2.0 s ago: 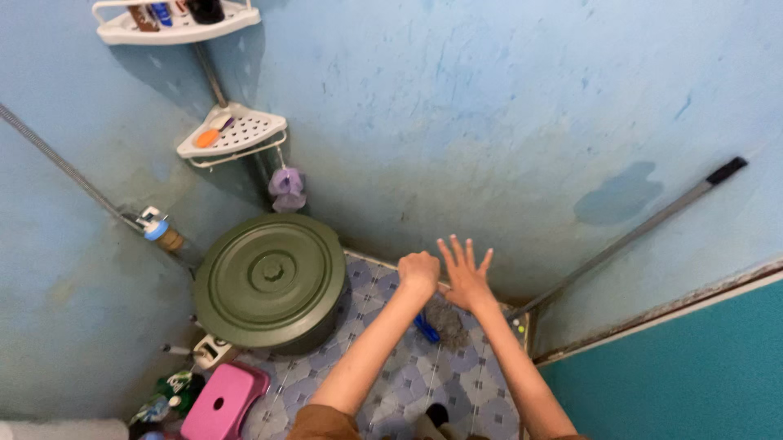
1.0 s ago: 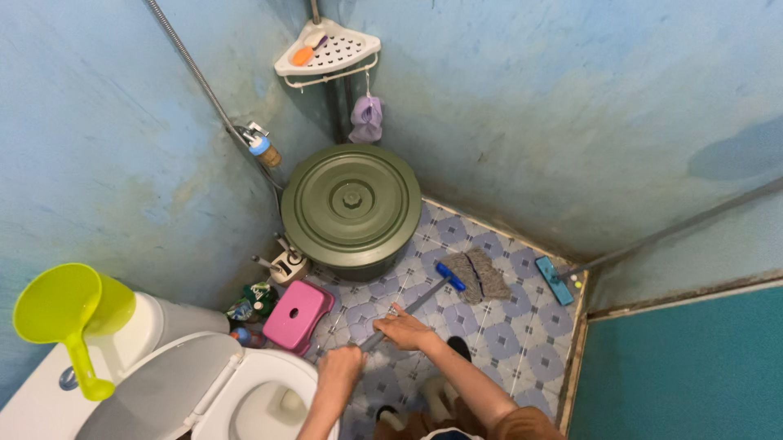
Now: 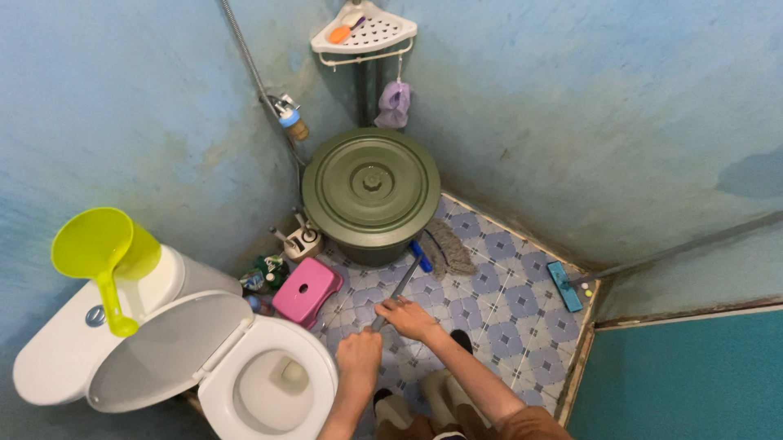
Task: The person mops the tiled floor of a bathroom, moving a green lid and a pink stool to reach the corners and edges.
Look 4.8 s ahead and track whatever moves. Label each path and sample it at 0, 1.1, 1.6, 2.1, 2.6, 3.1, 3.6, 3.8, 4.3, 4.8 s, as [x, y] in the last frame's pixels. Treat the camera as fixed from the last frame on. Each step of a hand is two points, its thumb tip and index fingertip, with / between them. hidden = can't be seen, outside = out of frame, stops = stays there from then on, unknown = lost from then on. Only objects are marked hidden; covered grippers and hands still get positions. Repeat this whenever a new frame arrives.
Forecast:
string mop with blue clamp and grey handle: [420, 257] [438, 268] [463, 233] [432, 257] [446, 236] [434, 259] [444, 258] [457, 247] [447, 299] [485, 260]
left hand: [368, 344]/[371, 346] [357, 357]/[359, 357] [422, 313]/[425, 316] [360, 331]/[361, 332] [404, 319]/[406, 322] [361, 357]/[364, 356] [408, 348]/[411, 348] [425, 319]/[427, 320] [353, 379]/[358, 374] [436, 320]/[437, 320]
right hand: [388, 320]/[382, 311] [371, 350]/[372, 346] [417, 307]/[418, 303] [370, 330]/[372, 322] [401, 316]/[397, 309] [373, 352]/[369, 341] [401, 341]/[401, 336] [419, 322]/[416, 313] [376, 369]/[376, 354] [434, 315]/[431, 298]

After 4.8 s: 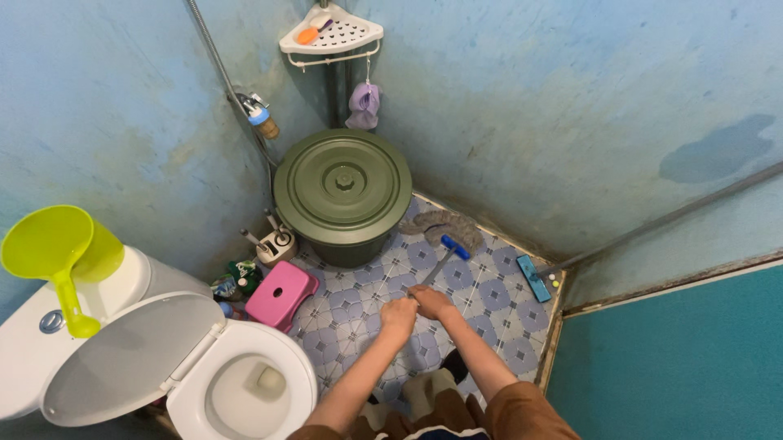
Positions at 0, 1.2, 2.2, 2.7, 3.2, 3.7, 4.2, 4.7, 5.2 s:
string mop with blue clamp and grey handle: [454, 248] [469, 263] [477, 252] [463, 270] [463, 275] [461, 284] [482, 292] [482, 296] [486, 302]
left hand: [409, 309]/[411, 310] [422, 292]/[423, 293] [398, 332]/[398, 335] [340, 364]/[350, 348] [357, 359]/[364, 348] [373, 358]/[372, 361] [361, 348]/[371, 341] [370, 349]/[372, 348] [379, 342]/[374, 345]
right hand: [408, 304]/[404, 289] [415, 290]/[410, 277] [402, 321]/[402, 314] [380, 338]/[376, 325] [389, 347]/[379, 329] [389, 341]/[394, 335] [391, 334]/[387, 330] [396, 343]/[396, 333] [400, 340]/[396, 326]

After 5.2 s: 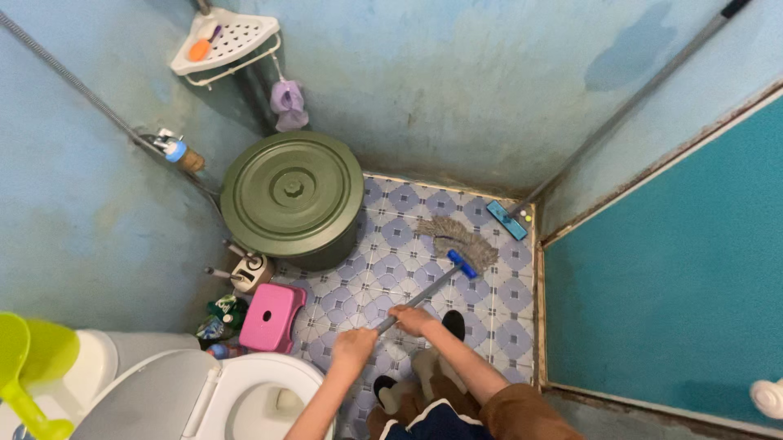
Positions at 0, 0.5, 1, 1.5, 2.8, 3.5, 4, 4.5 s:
string mop with blue clamp and grey handle: [461, 265] [466, 264] [462, 265] [471, 268] [445, 274] [458, 235] [380, 199] [426, 190]
left hand: [372, 337]/[369, 340] [360, 341]/[375, 332] [352, 327]/[366, 324] [375, 331]/[383, 329] [298, 338]/[319, 327] [349, 274]/[354, 273] [247, 225]/[246, 224] [309, 214]/[313, 214]
right hand: [392, 327]/[384, 315] [388, 325]/[385, 318] [382, 318]/[375, 308] [392, 324]/[394, 309] [349, 327]/[352, 313] [372, 272]/[373, 262] [283, 240]/[287, 229] [334, 212]/[333, 203]

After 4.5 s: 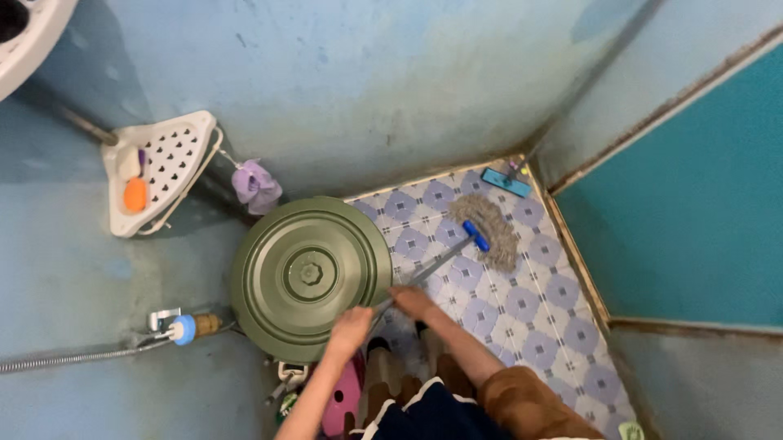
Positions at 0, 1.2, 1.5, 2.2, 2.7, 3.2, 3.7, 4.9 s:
string mop with blue clamp and grey handle: [475, 236] [506, 259] [471, 270] [497, 255] [473, 268] [472, 269] [502, 263] [495, 285]
left hand: [367, 319]/[370, 315] [423, 319]/[427, 319] [334, 345]/[345, 326] [411, 287]/[408, 291] [335, 323]/[338, 319] [345, 329]/[368, 315] [395, 318]/[404, 311] [346, 333]/[370, 326]
right hand: [390, 303]/[383, 292] [438, 304]/[436, 295] [363, 321]/[362, 309] [418, 287]/[417, 275] [359, 318]/[363, 307] [368, 323]/[366, 310] [404, 314]/[407, 297] [386, 326]/[387, 316]

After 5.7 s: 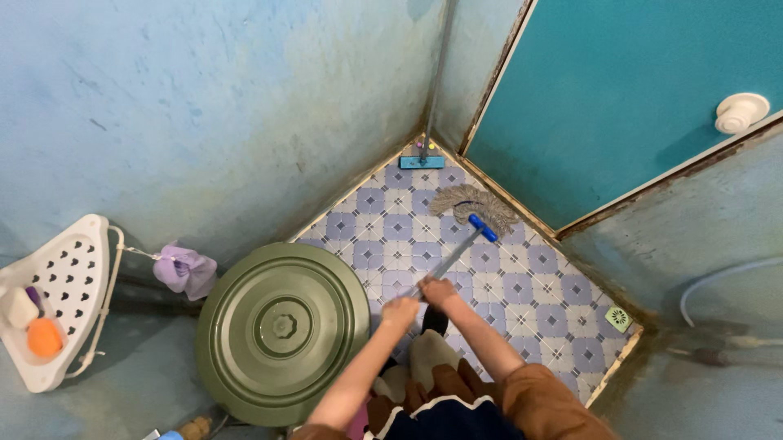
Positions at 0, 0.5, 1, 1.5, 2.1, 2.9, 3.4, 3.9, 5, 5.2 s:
string mop with blue clamp and grey handle: [482, 229] [427, 255] [484, 225] [445, 258] [499, 231] [486, 252] [490, 253] [469, 253] [509, 167] [544, 171]
left hand: [414, 303]/[414, 305] [302, 344]/[300, 349] [405, 301]/[402, 305] [303, 345]/[318, 338] [428, 304]/[426, 307] [379, 322]/[380, 322] [382, 314]/[389, 309] [335, 311]/[336, 315] [360, 149]/[356, 153] [401, 163]/[401, 166]
right hand: [413, 298]/[415, 284] [333, 327]/[336, 317] [407, 297]/[403, 282] [349, 331]/[348, 323] [430, 298]/[428, 280] [396, 314]/[389, 304] [396, 312]/[396, 302] [368, 304]/[363, 291] [395, 158]/[396, 150] [433, 166]/[434, 161]

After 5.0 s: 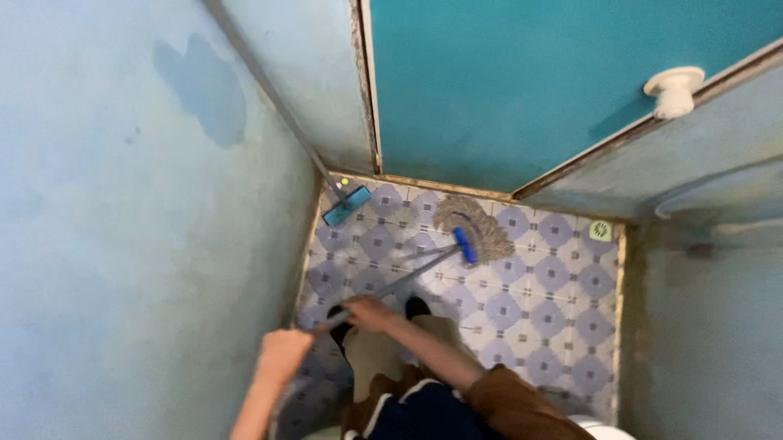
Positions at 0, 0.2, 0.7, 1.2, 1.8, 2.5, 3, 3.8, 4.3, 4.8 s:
string mop with blue clamp and grey handle: [462, 246] [500, 230] [435, 245] [481, 243] [455, 239] [512, 249] [461, 241] [452, 253] [516, 269] [481, 270]
left hand: [300, 343]/[299, 349] [351, 313]/[353, 314] [276, 288]/[287, 275] [360, 278]/[361, 279] [277, 239]/[295, 225] [375, 256]/[377, 256] [307, 252]/[312, 245] [285, 243]/[306, 229] [376, 263]/[387, 266] [320, 256]/[335, 249]
right hand: [343, 320]/[337, 306] [386, 294]/[382, 285] [324, 277]/[328, 268] [379, 274]/[383, 265] [320, 239]/[326, 231] [387, 264]/[397, 244] [323, 250]/[330, 242] [318, 245]/[322, 233] [390, 264]/[398, 260] [348, 260]/[356, 249]

